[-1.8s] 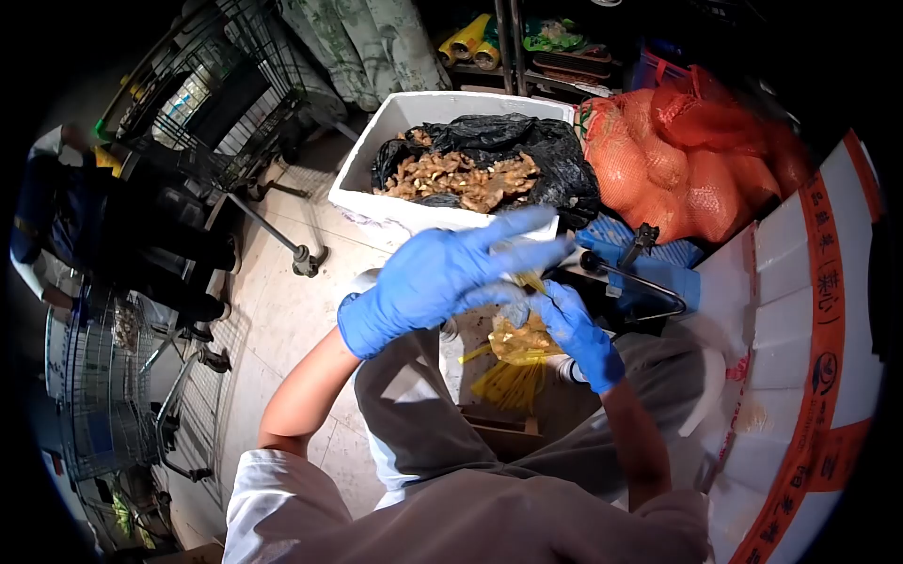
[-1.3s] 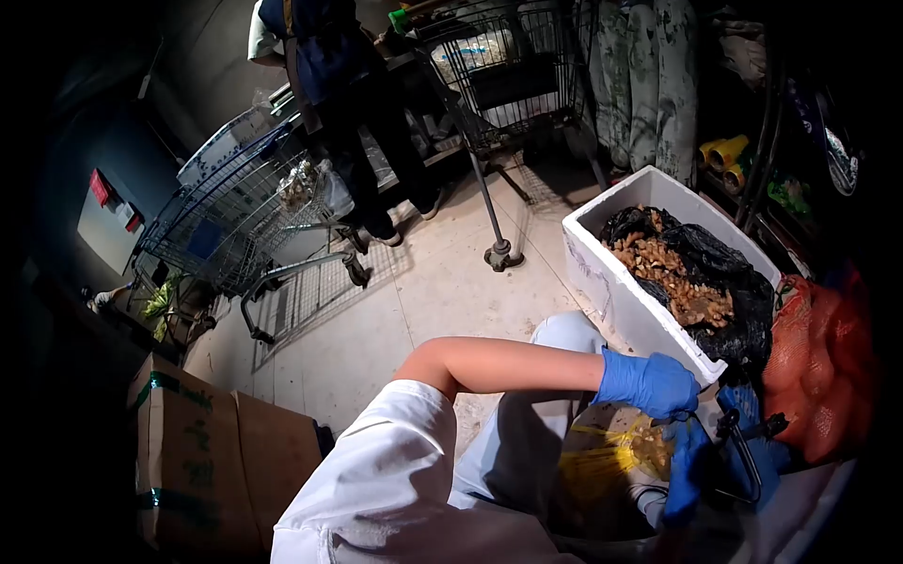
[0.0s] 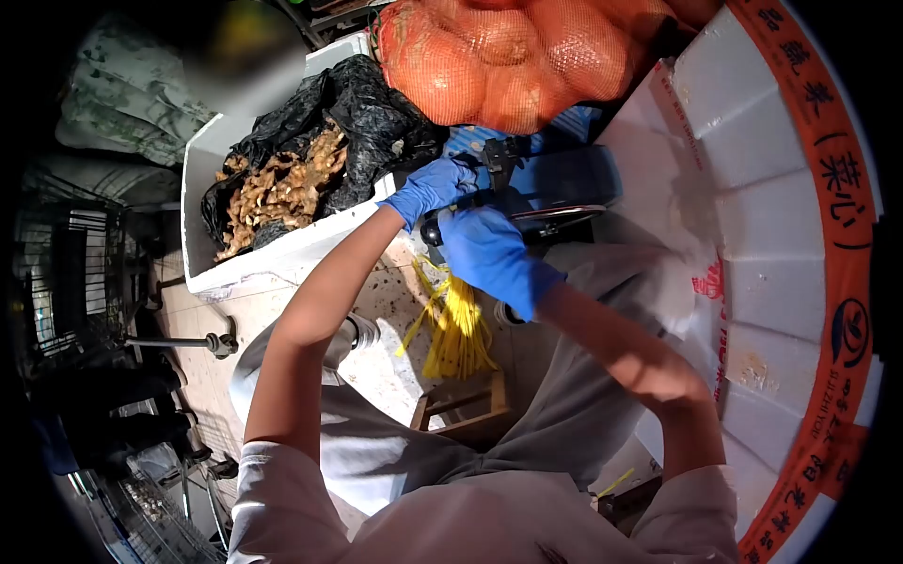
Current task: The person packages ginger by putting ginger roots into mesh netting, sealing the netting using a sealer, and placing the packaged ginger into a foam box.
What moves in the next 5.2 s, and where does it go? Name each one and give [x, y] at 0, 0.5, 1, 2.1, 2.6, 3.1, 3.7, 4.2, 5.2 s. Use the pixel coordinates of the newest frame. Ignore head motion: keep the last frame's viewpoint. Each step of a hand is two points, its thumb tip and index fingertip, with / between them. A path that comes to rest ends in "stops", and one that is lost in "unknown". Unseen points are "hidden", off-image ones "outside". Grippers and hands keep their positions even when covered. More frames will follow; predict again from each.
chrome sealer lever with black knob: [536, 216] [470, 265] [481, 257] [573, 250] [561, 251] [527, 226] [520, 216] stops
right hand: [451, 245]/[449, 224] [384, 264]/[384, 263] [394, 255]/[396, 252] [595, 363]/[589, 357] [687, 406]/[685, 401] [673, 367]/[663, 352] outside [430, 391]/[407, 367] [456, 234]/[458, 226]

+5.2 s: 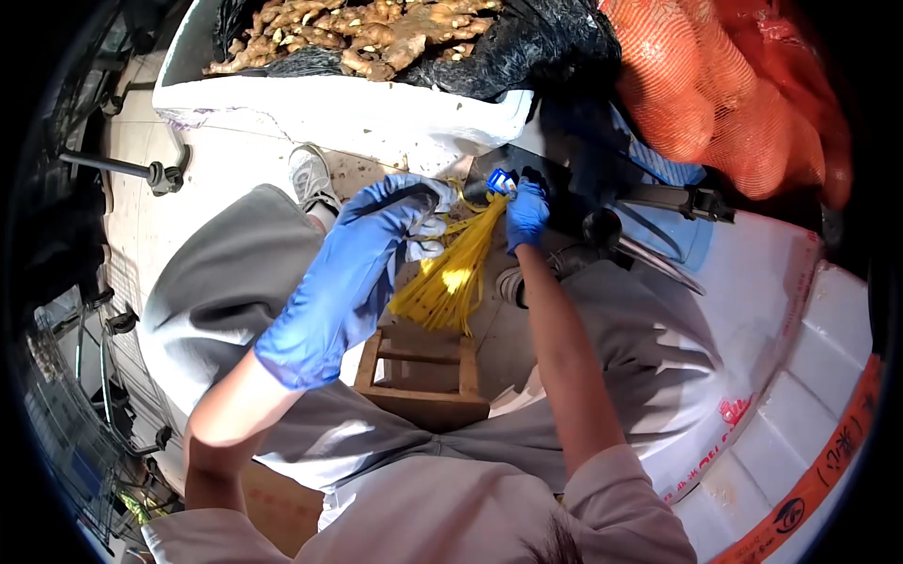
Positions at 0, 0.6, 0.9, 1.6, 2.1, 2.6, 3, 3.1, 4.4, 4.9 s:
yellow mesh sleeve with label: [487, 226] [396, 290] [478, 180] [583, 243] [530, 233] [576, 241] [548, 256] [550, 241] [497, 216] [485, 230]
left hand: [424, 204]/[438, 193] [411, 181]/[452, 198] [466, 225]/[503, 248] [540, 288]/[565, 288] [486, 178]/[482, 139] [559, 286]/[554, 256] [535, 211]/[539, 182] [542, 250]/[555, 212] [359, 141]/[374, 134] [474, 171]/[463, 170]
right hand: [517, 187]/[523, 180] [415, 403]/[401, 384] [548, 296]/[572, 271] [632, 212]/[628, 159] [563, 242]/[570, 190] [621, 189]/[616, 156] [569, 174]/[572, 129] [566, 173]/[561, 143] [646, 158]/[607, 133] [490, 287]/[476, 192]

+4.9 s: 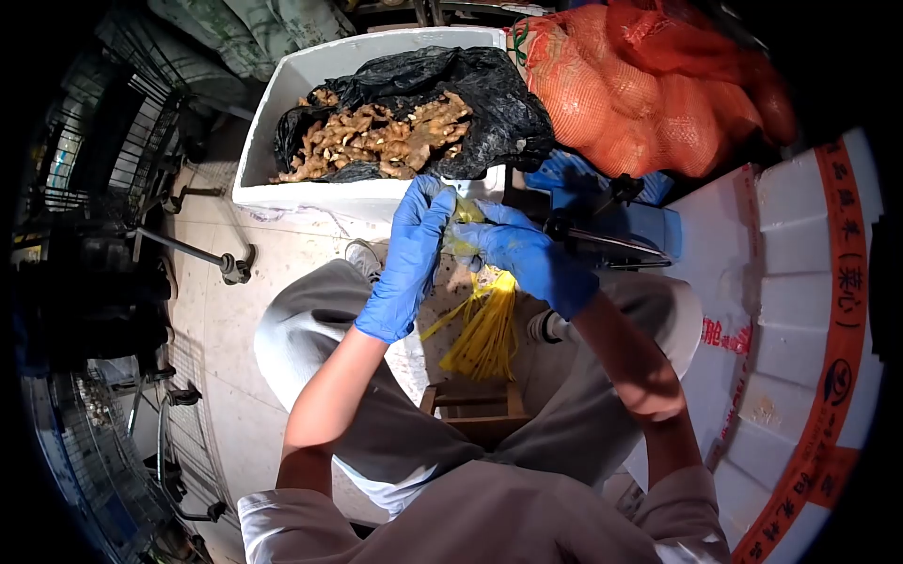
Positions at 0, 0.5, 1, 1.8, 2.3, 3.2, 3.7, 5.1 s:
yellow mesh sleeve with label: [464, 220] [473, 223] [476, 220] [452, 218] [464, 218] [465, 222] [485, 213] [486, 297]
left hand: [451, 193]/[448, 196] [443, 203]/[436, 189] [450, 217]/[445, 203] [418, 199]/[422, 183] [433, 207]/[435, 188] [440, 208]/[452, 197] [449, 190]/[467, 188] [485, 289]/[513, 274]
right hand: [474, 247]/[460, 210] [502, 196]/[483, 198] [507, 210]/[492, 200] [483, 215]/[466, 203] [504, 203]/[477, 196] [494, 212]/[487, 202] [504, 207]/[490, 193] [493, 263]/[455, 235]

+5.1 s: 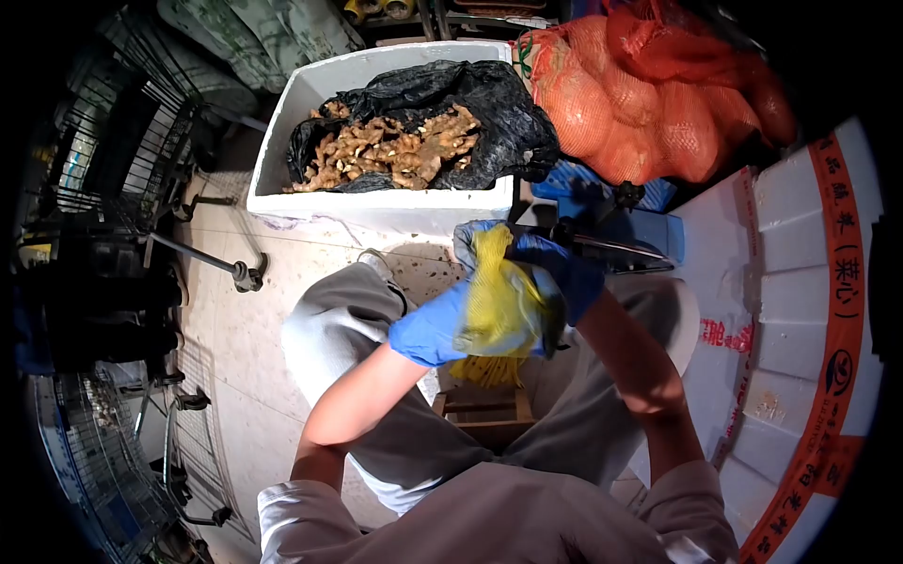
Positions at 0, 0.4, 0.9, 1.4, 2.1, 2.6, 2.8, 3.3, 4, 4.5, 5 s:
yellow mesh sleeve with label: [497, 296] [479, 247] [385, 201] [434, 224] [387, 238] [314, 242] [308, 251] [301, 246] [289, 230] [317, 244] [349, 259]
large knobby ginger root: [436, 145] [436, 145] [436, 145] [436, 145] [436, 145] [436, 145] [436, 145] [430, 145] [459, 82] [437, 178] [451, 190]
left hand: [496, 288]/[522, 275] [515, 247]/[519, 205] [399, 165]/[373, 134] [434, 187]/[414, 163] [406, 167]/[405, 153] [298, 171]/[305, 157] [294, 182]/[304, 169] [296, 172]/[308, 160] [311, 168]/[308, 140] [370, 236]/[364, 146] [406, 250]/[391, 158]
right hand: [503, 264]/[467, 239] [520, 258]/[473, 236] [448, 253]/[465, 213] [462, 265]/[454, 238] [425, 339]/[409, 316] [457, 232]/[455, 222] [459, 171]/[448, 157] [443, 134]/[441, 145] [493, 82]/[482, 64] [483, 181]/[457, 157] [469, 184]/[448, 163]

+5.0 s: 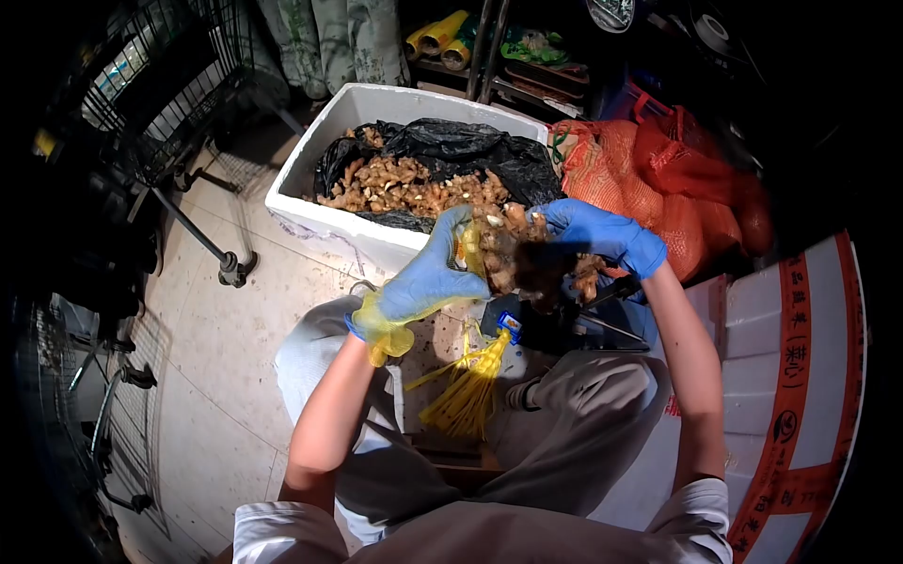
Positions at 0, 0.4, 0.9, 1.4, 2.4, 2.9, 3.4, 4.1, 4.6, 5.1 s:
yellow mesh sleeve with label: [420, 289] [434, 300] [429, 317] [441, 371] [459, 327] [485, 305] [504, 310] [508, 293] [467, 261] [487, 262]
large knobby ginger root: [533, 257] [536, 256] [551, 293] [532, 384] [549, 367] [554, 351] [552, 338] [559, 314] [544, 256] [536, 257]
left hand: [484, 295]/[479, 213] [501, 270]/[473, 221] [488, 299]/[488, 244] [512, 383]/[542, 353] [501, 367]/[527, 281] [502, 348]/[517, 268] [508, 326]/[520, 257] [510, 316]/[513, 261] [463, 257]/[469, 226] [462, 261]/[457, 221]
right hand: [542, 255]/[524, 233] [525, 248]/[519, 225] [565, 282]/[536, 246] [433, 346]/[421, 347] [528, 262]/[520, 267] [538, 252]/[531, 240] [548, 293]/[543, 279] [542, 258]/[528, 249] [505, 315]/[502, 292] [586, 312]/[578, 317]

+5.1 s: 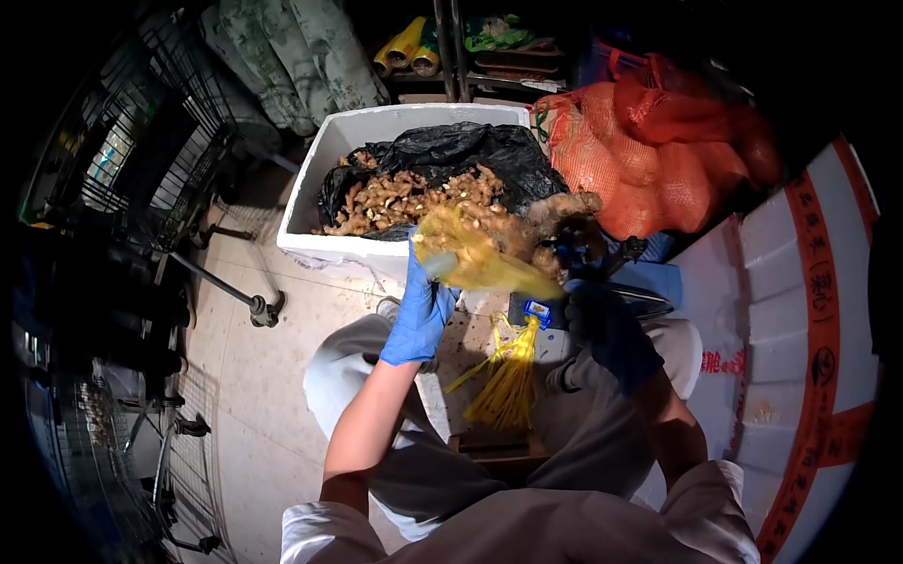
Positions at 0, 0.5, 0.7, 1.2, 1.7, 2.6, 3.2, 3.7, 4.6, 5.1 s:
yellow mesh sleeve with label: [471, 255] [448, 270] [444, 264] [449, 260] [483, 274] [501, 275] [507, 256] [482, 247] stops
large knobby ginger root: [515, 240] [515, 262] [513, 257] [515, 249] [537, 292] [550, 296] [542, 262] [532, 244] [518, 232] [516, 235]
left hand: [444, 260]/[436, 223] [416, 269]/[431, 230] [419, 266]/[429, 233] [410, 272]/[428, 229] [443, 290]/[463, 249] [476, 284]/[488, 244] [472, 267]/[480, 233] [452, 255]/[464, 228] [440, 254]/[450, 222] [452, 258]/[443, 219]
right hand: [584, 283]/[577, 290] [546, 303]/[537, 285] [514, 330]/[493, 322] [534, 313]/[523, 294] [554, 295]/[565, 258] [528, 222]/[526, 208] [573, 214]/[568, 199] [562, 273]/[563, 238] [620, 264]/[610, 252] [538, 258]/[558, 242]

